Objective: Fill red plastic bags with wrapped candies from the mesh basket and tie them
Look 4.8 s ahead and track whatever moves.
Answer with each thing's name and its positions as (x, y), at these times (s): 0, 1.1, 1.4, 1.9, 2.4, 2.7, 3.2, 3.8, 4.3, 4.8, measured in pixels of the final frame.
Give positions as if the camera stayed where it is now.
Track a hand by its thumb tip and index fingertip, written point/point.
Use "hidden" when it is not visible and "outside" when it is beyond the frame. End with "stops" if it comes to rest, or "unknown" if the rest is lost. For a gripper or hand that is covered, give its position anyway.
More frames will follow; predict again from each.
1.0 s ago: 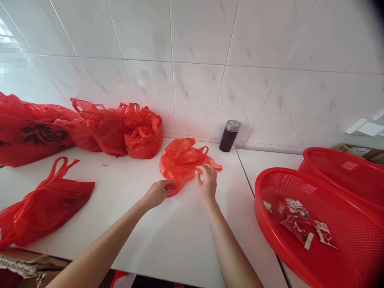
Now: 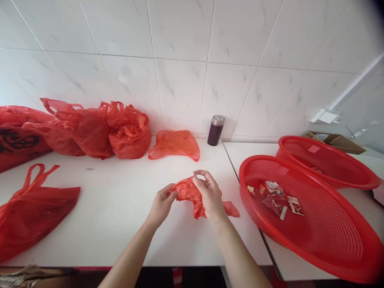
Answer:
thin red plastic bag: (193, 194) (165, 219) (183, 204) (176, 204) (168, 202) (172, 203) (184, 218) (183, 223) (192, 230) (192, 230)
red candy packet with white print: (274, 189) (274, 189) (274, 189) (274, 189) (274, 189) (274, 189) (274, 189) (274, 189) (274, 189) (272, 197)
left hand: (180, 191)/(184, 190) (134, 197)/(146, 194) (147, 210)/(147, 196) (134, 213)/(146, 202) (176, 216)/(180, 203) (172, 234)/(181, 215) (176, 235)/(188, 226) (170, 235)/(179, 218) (150, 243)/(149, 213) (143, 239)/(133, 222)
right hand: (198, 176)/(198, 174) (183, 239)/(184, 252) (185, 230)/(180, 222) (194, 218)/(191, 214) (190, 226)/(190, 216) (190, 200)/(192, 194) (211, 215)/(198, 199) (207, 214)/(201, 217) (257, 177)/(248, 162) (258, 199)/(258, 178)

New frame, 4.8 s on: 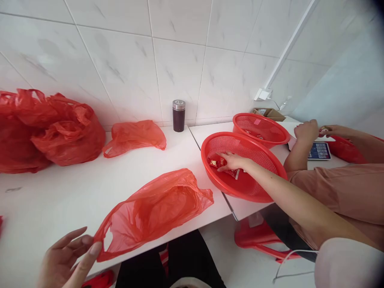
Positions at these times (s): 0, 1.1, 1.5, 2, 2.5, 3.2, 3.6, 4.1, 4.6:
thin red plastic bag: (157, 212) (150, 220) (149, 216) hidden hidden (152, 215) (153, 214) (153, 217) (153, 217)
red candy packet with white print: (230, 166) (160, 208) (153, 210) stops
red candy packet with white edge: (234, 173) (234, 173) (234, 173) (220, 174) (198, 177) (179, 189) stops
small red and gold candy: (214, 163) (214, 163) (214, 163) (214, 163) (214, 163) (214, 163) (217, 159) (162, 215) (162, 215)
left hand: (104, 240)/(90, 228) (120, 220)/(120, 212) (114, 227)/(109, 218) unknown
right hand: (220, 170)/(219, 153) (162, 211)/(151, 214) (183, 183)/(171, 175) unknown

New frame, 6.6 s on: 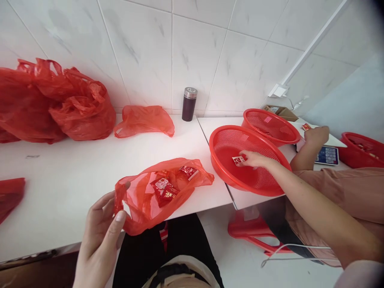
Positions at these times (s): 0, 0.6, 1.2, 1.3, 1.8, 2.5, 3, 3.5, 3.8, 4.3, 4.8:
thin red plastic bag: (159, 194) (158, 196) (159, 196) (158, 196) (159, 196) (141, 184) (145, 169) (114, 192) (124, 190) (111, 194) (141, 184)
white and red candy packet: (239, 161) (231, 169) (206, 158) (197, 169) (177, 188) hidden hidden hidden hidden hidden hidden
left hand: (127, 206)/(120, 191) (126, 210)/(120, 193) (125, 207)/(120, 191) (124, 208)/(119, 192) (127, 221)/(117, 204) (70, 117)/(79, 113) (46, 89)/(75, 109) (148, 132)/(144, 147) (123, 125)/(130, 144) (123, 137)/(118, 158) (120, 162)/(133, 162)
right hand: (237, 166)/(238, 157) (229, 176)/(227, 169) (209, 158)/(208, 157) (197, 174)/(192, 166) (206, 184)/(196, 166) (189, 108)/(188, 98) (177, 94)/(175, 88) (93, 113)/(78, 100) (143, 131)/(143, 129) (122, 157)/(114, 152) (140, 148)/(128, 143)

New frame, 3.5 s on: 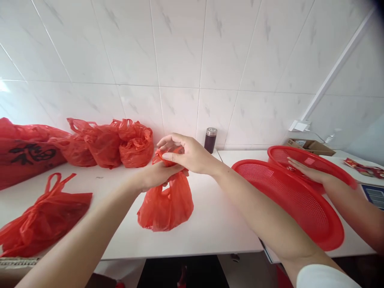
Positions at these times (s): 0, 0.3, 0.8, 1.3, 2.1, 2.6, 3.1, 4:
thin red plastic bag: (166, 204) (169, 205) (165, 205) (177, 205) (174, 204) (177, 203) (179, 202) (180, 207)
left hand: (187, 165)/(183, 175) (173, 159)/(173, 172) (172, 167)/(167, 181) (164, 185)/(173, 185) (154, 194)/(160, 193) (164, 189)/(165, 199) (163, 197)/(165, 200) (166, 192)/(168, 202)
right hand: (165, 155)/(160, 149) (184, 164)/(184, 162) (175, 180)/(173, 177) (179, 175)/(171, 171) (181, 190)/(188, 186) (193, 191)/(191, 191) (195, 190)/(193, 188) (190, 180)/(197, 187)

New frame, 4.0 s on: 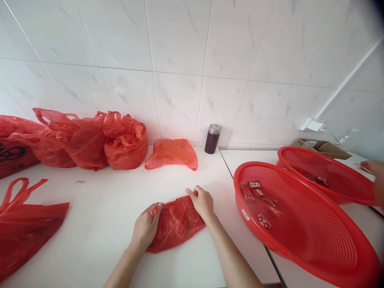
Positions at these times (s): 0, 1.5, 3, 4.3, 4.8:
thin red plastic bag: (176, 223) (153, 208) outside outside outside
tied red bag of candies: (25, 232) (25, 232) (25, 232) outside outside
left hand: (159, 204)/(162, 215) (151, 198)/(150, 197) outside outside unknown
right hand: (189, 188)/(198, 197) (202, 180)/(203, 179) (180, 200)/(183, 198) stops

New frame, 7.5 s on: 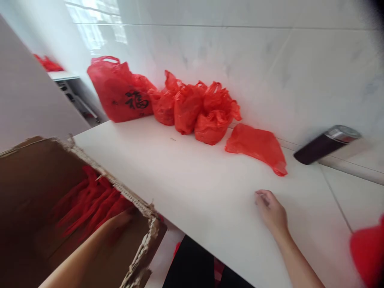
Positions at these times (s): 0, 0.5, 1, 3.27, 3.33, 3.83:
thin red plastic bag: (258, 146) (257, 143) (278, 185) outside outside outside
dark red candy packet: hidden outside outside hidden hidden (322, 287)
right hand: (257, 196)/(257, 196) (268, 168)/(268, 163) (308, 225)/(288, 209) unknown

